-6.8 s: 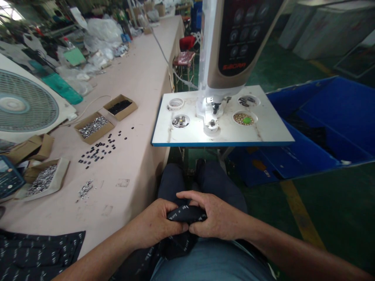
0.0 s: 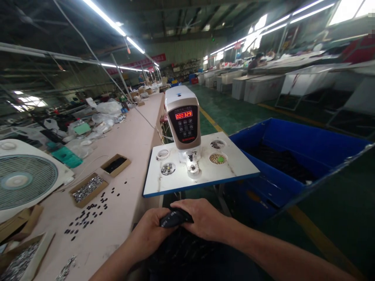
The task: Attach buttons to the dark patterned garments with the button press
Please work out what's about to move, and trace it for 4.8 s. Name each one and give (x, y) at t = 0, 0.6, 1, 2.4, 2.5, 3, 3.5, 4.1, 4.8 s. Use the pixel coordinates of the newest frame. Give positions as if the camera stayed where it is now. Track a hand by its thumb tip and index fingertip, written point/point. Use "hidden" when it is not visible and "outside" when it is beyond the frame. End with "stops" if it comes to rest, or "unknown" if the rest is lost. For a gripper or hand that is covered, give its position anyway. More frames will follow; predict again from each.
dark patterned garment: (180, 242) (194, 251) (196, 249) (201, 186) stops
left hand: (178, 223)/(173, 231) (186, 237)/(186, 236) (186, 235)/(188, 229) (194, 166)/(193, 167) stops
right hand: (181, 222)/(169, 206) (185, 237)/(184, 221) (186, 228)/(184, 222) (195, 164)/(194, 162) stops

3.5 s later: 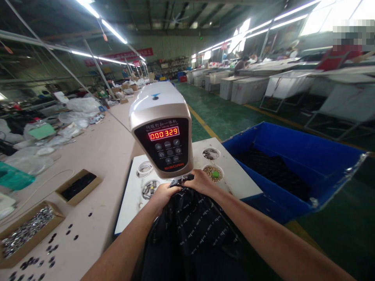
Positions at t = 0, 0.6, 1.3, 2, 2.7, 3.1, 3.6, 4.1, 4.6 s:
dark patterned garment: (192, 219) (192, 218) (193, 220) (193, 229) (193, 230) (193, 231) (191, 234) (186, 255) outside
left hand: (182, 189)/(182, 189) (182, 189)/(182, 191) (181, 190)/(180, 191) (183, 193)/(183, 195) (183, 195)/(185, 195) (182, 196)/(184, 196) (183, 199)/(186, 200) (182, 220)/(181, 216) outside
right hand: (182, 184)/(182, 180) (182, 184)/(182, 180) (183, 186)/(182, 180) (186, 191)/(181, 184) (187, 195)/(181, 189) (189, 197)/(180, 188) (187, 202)/(180, 188) (185, 216)/(179, 199) outside

